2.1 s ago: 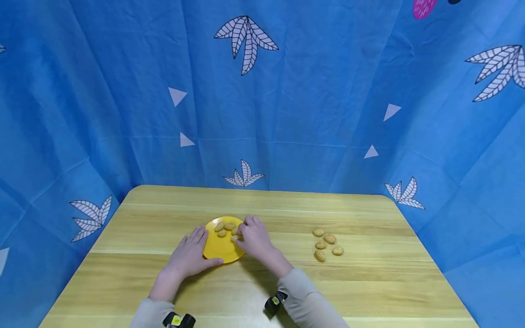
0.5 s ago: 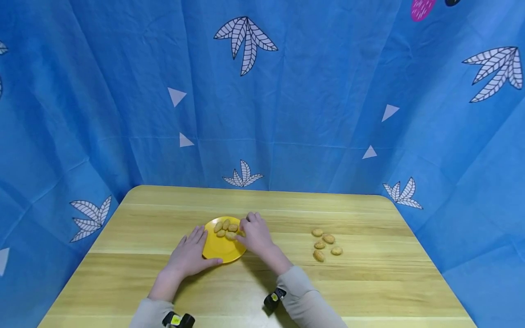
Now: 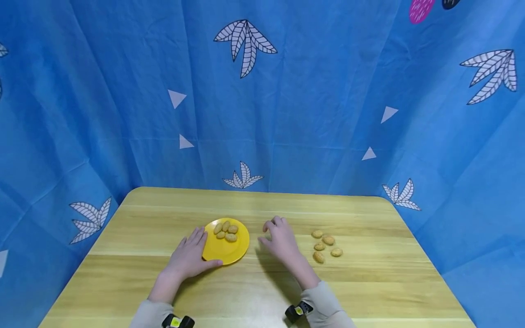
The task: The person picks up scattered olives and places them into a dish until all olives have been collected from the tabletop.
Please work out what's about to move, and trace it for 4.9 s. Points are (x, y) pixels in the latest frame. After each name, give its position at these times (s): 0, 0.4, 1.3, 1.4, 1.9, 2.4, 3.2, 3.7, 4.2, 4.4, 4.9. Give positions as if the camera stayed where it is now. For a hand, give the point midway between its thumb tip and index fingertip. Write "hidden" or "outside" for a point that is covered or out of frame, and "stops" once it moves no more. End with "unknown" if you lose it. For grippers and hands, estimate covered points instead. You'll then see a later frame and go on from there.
tan oval olive: (318, 258) (318, 257) (318, 256) (318, 255) (317, 255) (317, 255) (290, 249) (271, 242) (253, 242) (252, 244) (261, 244)
right hand: (263, 235) (293, 239) (322, 254) (321, 254) (321, 256) (321, 257) (294, 249) (274, 243) (257, 241) (253, 240) (262, 241)

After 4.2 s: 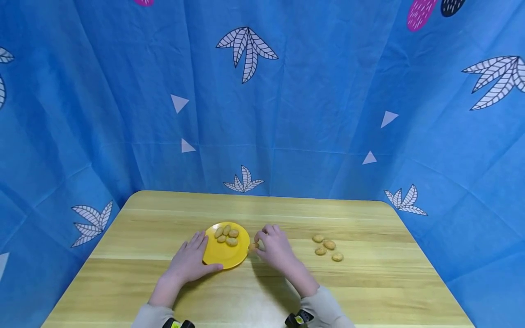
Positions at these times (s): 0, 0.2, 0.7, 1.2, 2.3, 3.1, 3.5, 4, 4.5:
tan oval olive: (253, 247) (252, 249) (261, 249) (261, 245) (251, 241) (236, 246) stops
right hand: (257, 246) (253, 245) (262, 246) (265, 245) (254, 241) (239, 245) (241, 244) (251, 240) (274, 237)

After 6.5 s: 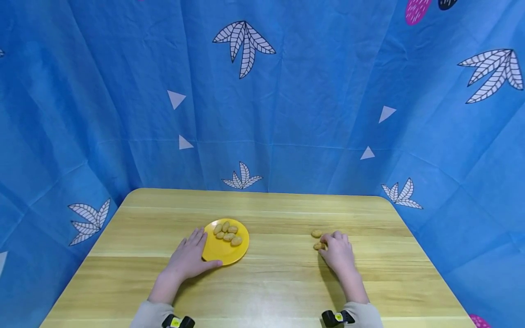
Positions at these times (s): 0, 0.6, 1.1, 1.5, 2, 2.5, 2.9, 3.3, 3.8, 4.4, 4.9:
tan oval olive: (318, 246) (315, 245) (297, 244) (281, 246) (261, 250) (241, 247) (232, 247) (230, 248) (227, 245) stops
right hand: (321, 245) (317, 246) (300, 245) (284, 247) (264, 250) (246, 247) (237, 249) (235, 250) (233, 248) (231, 246) (242, 242)

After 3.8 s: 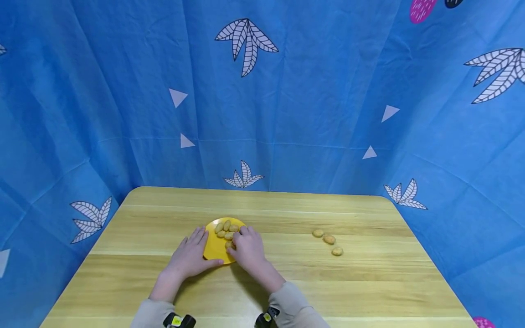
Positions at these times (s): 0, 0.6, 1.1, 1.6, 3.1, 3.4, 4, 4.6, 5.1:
right hand: (234, 247) (233, 245) (243, 241) (264, 239) (333, 243) (336, 246) (339, 248) (338, 250) (333, 248)

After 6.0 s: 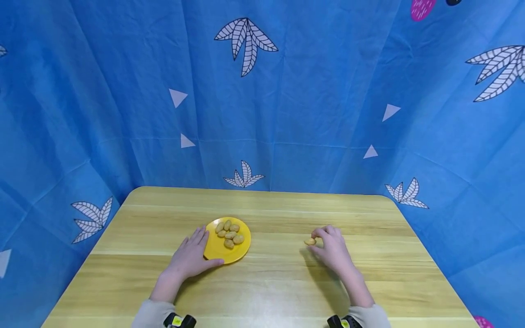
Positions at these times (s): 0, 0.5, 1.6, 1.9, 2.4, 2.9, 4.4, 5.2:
tan oval olive: (310, 241) (293, 241) (246, 244) (238, 247) stops
right hand: (312, 242) (295, 243) (249, 244) (241, 247) (239, 249) (241, 245) (278, 231) (311, 225)

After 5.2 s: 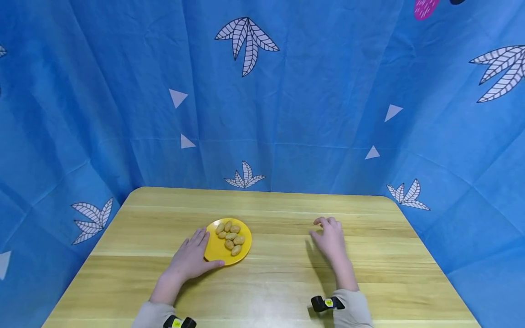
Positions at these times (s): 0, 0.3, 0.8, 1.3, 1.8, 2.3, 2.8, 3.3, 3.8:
tan oval olive: (320, 234) (320, 234) (320, 233) (320, 233) (319, 232) (314, 228) (294, 230) (275, 236) (250, 243)
right hand: (313, 227) (318, 229) (321, 232) (321, 232) (319, 231) (313, 228) (294, 231) (276, 237) (253, 242)

